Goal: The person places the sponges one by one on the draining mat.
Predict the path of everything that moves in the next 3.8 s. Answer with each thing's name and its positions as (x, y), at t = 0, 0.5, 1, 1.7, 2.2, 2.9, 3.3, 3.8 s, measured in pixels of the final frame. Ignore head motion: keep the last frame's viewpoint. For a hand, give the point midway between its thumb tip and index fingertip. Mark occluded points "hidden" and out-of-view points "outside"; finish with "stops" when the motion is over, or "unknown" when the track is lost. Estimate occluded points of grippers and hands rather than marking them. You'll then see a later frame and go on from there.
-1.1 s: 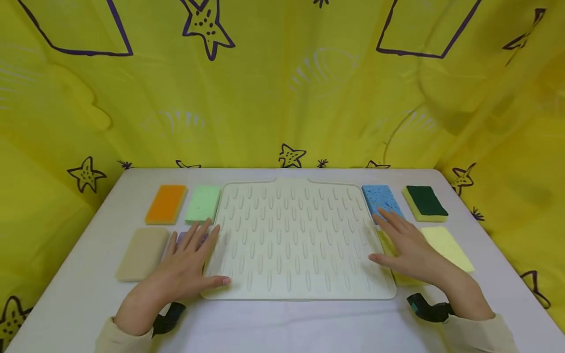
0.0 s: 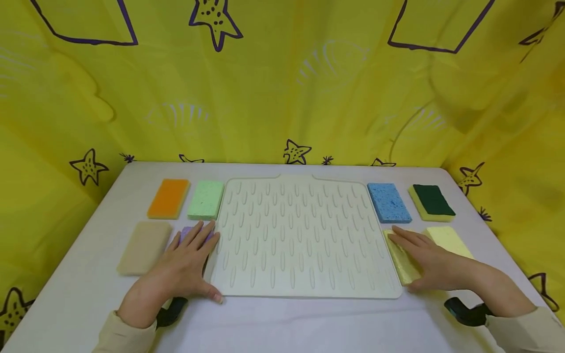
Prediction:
textured yellow sponge: (408, 256) (408, 256) (406, 254) (407, 250) (395, 246) (367, 241) (356, 241) (344, 242)
right hand: (399, 261) (399, 258) (398, 257) (402, 250) (388, 246) (359, 241) (349, 241) (337, 241)

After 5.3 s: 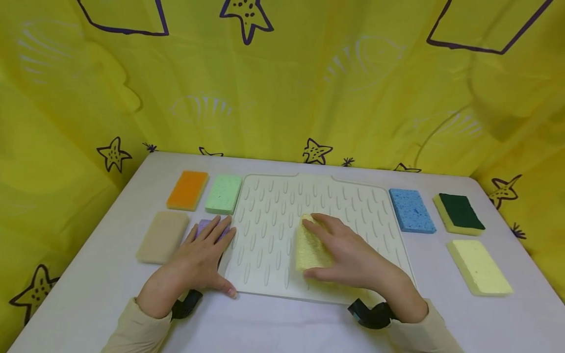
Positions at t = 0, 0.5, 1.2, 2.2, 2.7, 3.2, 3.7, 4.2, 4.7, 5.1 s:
textured yellow sponge: (314, 245) (291, 243) hidden (277, 246) (268, 248) (264, 249) (253, 254) stops
right hand: (308, 246) (285, 246) unknown

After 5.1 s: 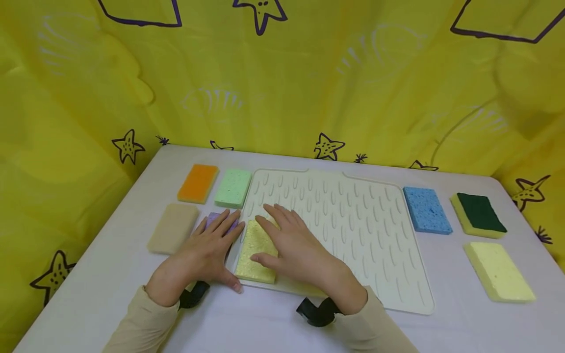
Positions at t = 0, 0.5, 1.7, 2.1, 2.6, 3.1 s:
right hand: (258, 238) (288, 227) (364, 241) (395, 249) (436, 257) (463, 260)

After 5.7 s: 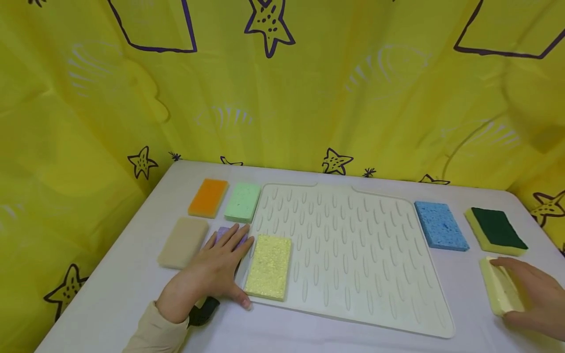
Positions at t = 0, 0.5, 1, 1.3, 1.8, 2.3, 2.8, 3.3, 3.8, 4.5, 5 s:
smooth pale yellow sponge: (510, 287) (506, 286) (481, 277) (466, 274) (431, 265) (411, 261) (389, 260) (372, 257) (362, 258) (339, 259) (326, 264)
right hand: (501, 294) (497, 289) (469, 276) (450, 278) (419, 267) (398, 264) (378, 265) (361, 261) (351, 262) (329, 263) (318, 266)

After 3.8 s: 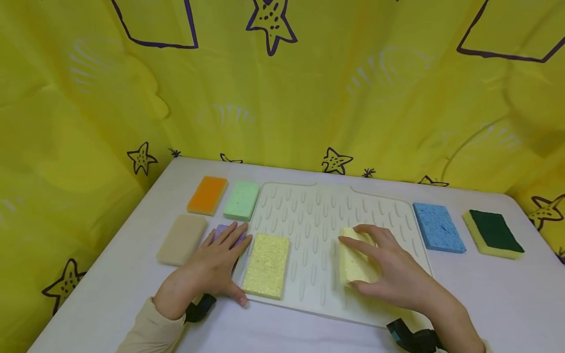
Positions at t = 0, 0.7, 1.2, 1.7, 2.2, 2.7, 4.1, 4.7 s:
smooth pale yellow sponge: (359, 258) (337, 258) (323, 264) (315, 267) (312, 268) stops
right hand: (348, 262) (326, 263) (316, 265) (308, 269) (305, 272) (303, 273) (325, 254) (356, 249)

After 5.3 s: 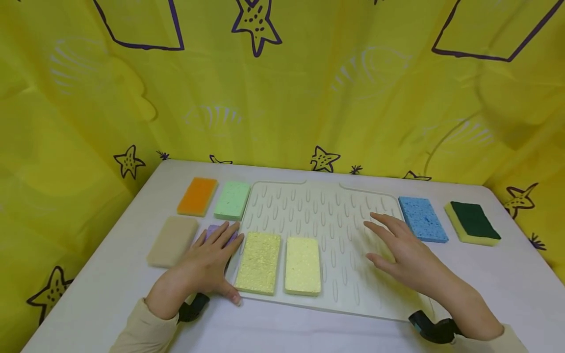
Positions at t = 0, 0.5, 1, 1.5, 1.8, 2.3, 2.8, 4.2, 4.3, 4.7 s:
right hand: (369, 241) (383, 239) (403, 235) (411, 232) (414, 229) stops

